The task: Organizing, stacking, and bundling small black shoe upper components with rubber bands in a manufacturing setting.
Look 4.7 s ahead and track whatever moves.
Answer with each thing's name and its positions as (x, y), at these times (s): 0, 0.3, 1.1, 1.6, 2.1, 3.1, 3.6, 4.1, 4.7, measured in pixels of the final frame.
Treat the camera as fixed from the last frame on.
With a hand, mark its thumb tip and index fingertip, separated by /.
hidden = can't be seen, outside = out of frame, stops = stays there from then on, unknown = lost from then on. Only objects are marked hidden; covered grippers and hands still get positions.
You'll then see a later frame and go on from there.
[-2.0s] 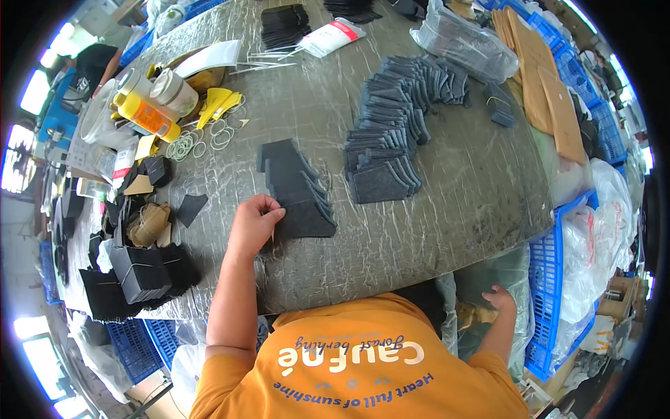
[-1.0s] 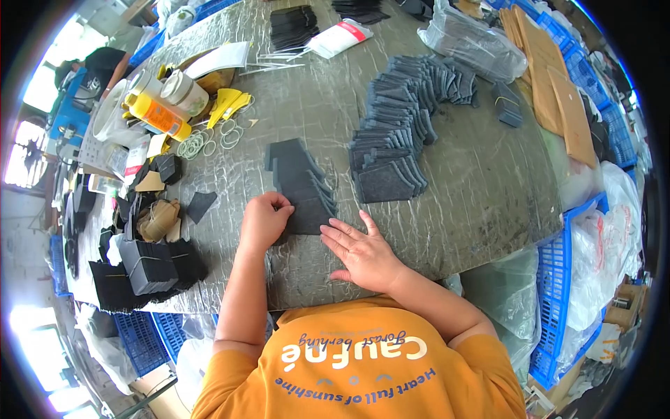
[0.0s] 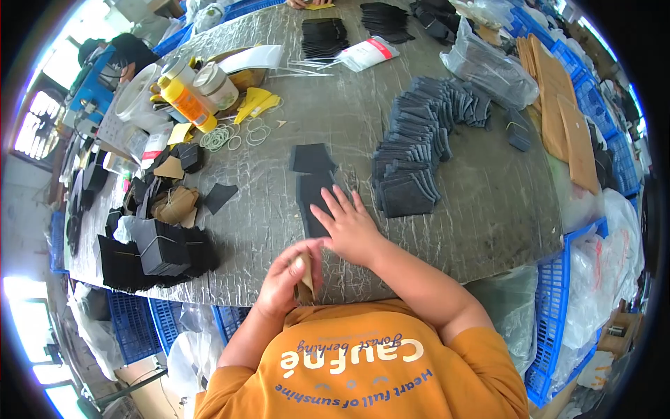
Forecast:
dark gray shoe upper piece: (322, 225) (337, 239) (337, 239) (337, 239) (337, 239) (341, 252) (334, 252) (354, 246) (398, 213)
dark gray shoe upper piece: (314, 188) (320, 205) stops
black adhesive patches: (305, 278) (313, 265) (322, 279) (333, 283) hidden hidden hidden hidden hidden
crumpled tan backing paper: hidden hidden hidden (346, 266) (375, 272) (422, 280) (417, 278) hidden hidden
left hand: (301, 264)/(319, 247) (325, 271)/(319, 226) (322, 253)/(344, 245) (324, 277)/(330, 272) (306, 249)/(305, 249) (307, 246)/(306, 245) (310, 244)/(307, 243) (323, 244)/(318, 246) (350, 268)/(341, 250)
right hand: (320, 241)/(315, 208) (327, 271)/(326, 267) (334, 273)/(336, 275) (348, 260)/(339, 261) (370, 280)/(373, 276) (368, 278)/(368, 276) (365, 281)/(356, 268) (369, 242)/(369, 231) (341, 287)/(337, 282)

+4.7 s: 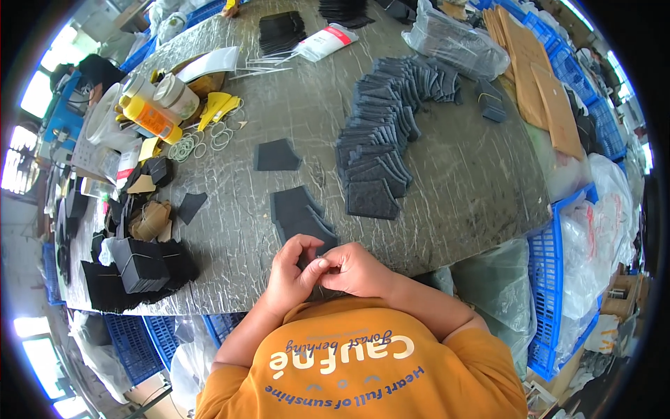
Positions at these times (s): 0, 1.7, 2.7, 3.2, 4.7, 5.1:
dark gray shoe upper piece: (310, 230) (310, 230) (308, 237) (307, 237) (384, 194) (384, 194)
black adhesive patches: hidden hidden hidden hidden (324, 281) (263, 255)
crumpled tan backing paper: hidden hidden hidden hidden (351, 291) (379, 237)
left hand: (326, 262)/(316, 244) (282, 236)/(280, 235) (282, 235)/(280, 235) (284, 236)/(281, 233) (319, 270)/(319, 259) (264, 225)/(261, 226)
right hand: (319, 283)/(316, 278) (346, 264)/(346, 263) (345, 266)/(343, 261) (344, 265)/(347, 262) (331, 262)/(322, 266) (392, 203)/(393, 209)

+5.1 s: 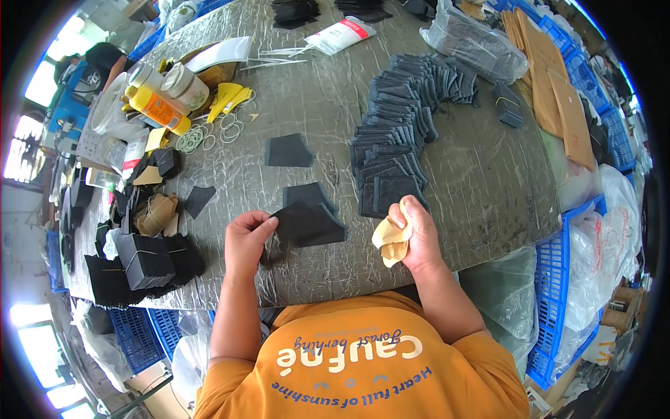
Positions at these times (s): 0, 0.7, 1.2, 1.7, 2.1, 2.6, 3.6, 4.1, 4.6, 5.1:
dark gray shoe upper piece: (317, 229) (317, 229) (317, 225) (335, 231) (402, 209) stops
dark gray shoe upper piece: (304, 195) (304, 195) (304, 195) (304, 195) (334, 247) (332, 250) (330, 255) (330, 255) (325, 251) (323, 250)
crumpled tan backing paper: (392, 239) (396, 248) (381, 241) (366, 233) (363, 252) (358, 278) (396, 242) (402, 251) (408, 259) (413, 266)
right hand: (406, 205)/(407, 211) (376, 234)/(375, 235) (353, 258)/(340, 245) (349, 241)/(350, 212) (365, 245)/(365, 236) (329, 272)/(323, 269) (405, 213)/(404, 215) (362, 274)/(358, 269) stops

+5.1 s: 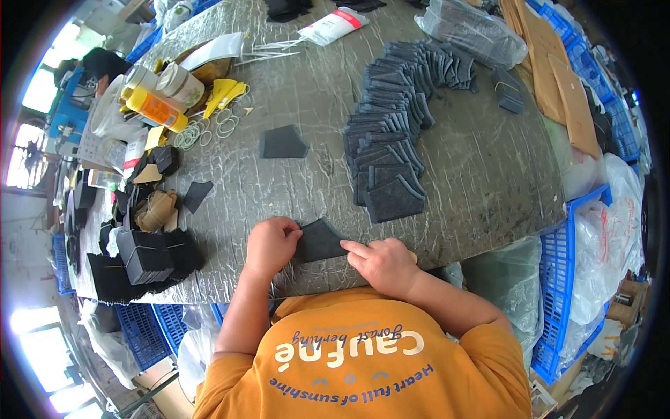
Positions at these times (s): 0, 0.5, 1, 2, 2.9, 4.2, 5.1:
dark gray shoe upper piece: (318, 241) (392, 201) (395, 203) (395, 203) (395, 203) (395, 203) hidden
dark gray shoe upper piece: (284, 142) (291, 143) (325, 227) (324, 236) (324, 236) (318, 236) (391, 200)
black adhesive patches: hidden (239, 186) hidden hidden hidden (277, 259) (230, 180)
crumpled tan backing paper: (412, 257) (422, 205) (398, 227) (345, 273) (407, 234) hidden hidden
left hand: (296, 234)/(292, 232) (292, 153)/(288, 136) (317, 229)/(312, 210) (308, 215)/(313, 225) (282, 224)/(281, 225) (298, 226)/(296, 225) (286, 168)/(273, 151)
right hand: (358, 265)/(360, 263) (405, 206)/(412, 182) (319, 262)/(314, 257) (321, 266)/(318, 266) (421, 196)/(417, 200) (359, 271)/(345, 254) (509, 271)/(518, 272)

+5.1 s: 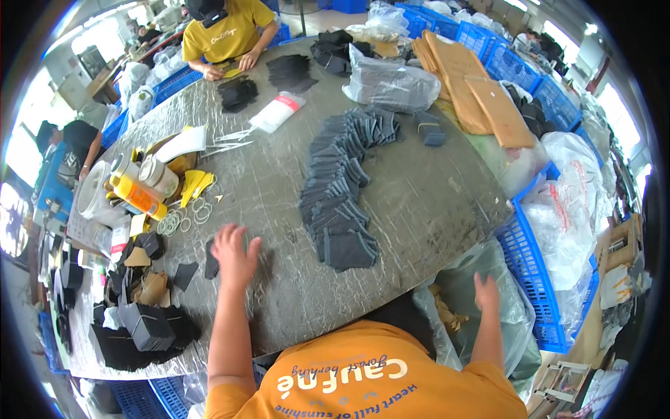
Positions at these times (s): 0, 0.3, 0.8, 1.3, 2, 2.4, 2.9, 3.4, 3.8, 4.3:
stack of dark shoe upper pieces: (338, 228) (337, 231) (338, 216) (342, 226) (336, 256) (337, 259) (336, 254) (345, 231) (325, 256) (348, 237)
left hand: (257, 244)/(244, 231) (301, 206)/(288, 195) (316, 210)/(309, 187) (321, 232)/(315, 202) (288, 228)/(289, 228) (317, 231)/(318, 226) (327, 232)/(334, 224) (219, 204)/(217, 203) (294, 226)/(294, 223) (302, 232)/(295, 226)
right hand: (478, 280)/(488, 277) (368, 274)/(385, 228) (338, 247)/(348, 187) (343, 259)/(353, 194) (345, 285)/(338, 236) (345, 284)/(339, 237) (350, 276)/(344, 223) (364, 251)/(350, 215) (347, 275)/(317, 237) (363, 250)/(345, 222)

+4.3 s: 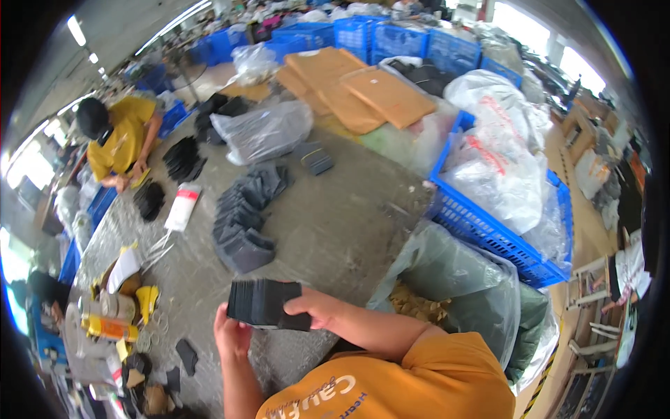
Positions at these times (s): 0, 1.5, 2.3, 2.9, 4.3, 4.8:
stack of dark shoe upper pieces: (268, 304) (322, 263) (308, 264) stops
clear plastic bag: hidden (513, 184) (366, 210) (386, 238) (484, 182) (478, 176)
left hand: (238, 309)/(231, 307) (315, 292)/(306, 237) (356, 246)/(360, 242) (390, 290)/(397, 276) (350, 292)/(354, 287) (341, 290)/(344, 286)
right hand: (284, 311)/(263, 289) (519, 171)/(518, 170) (400, 247)/(407, 210) (415, 257)/(416, 231) (494, 187)/(497, 165) (452, 203)/(439, 192)

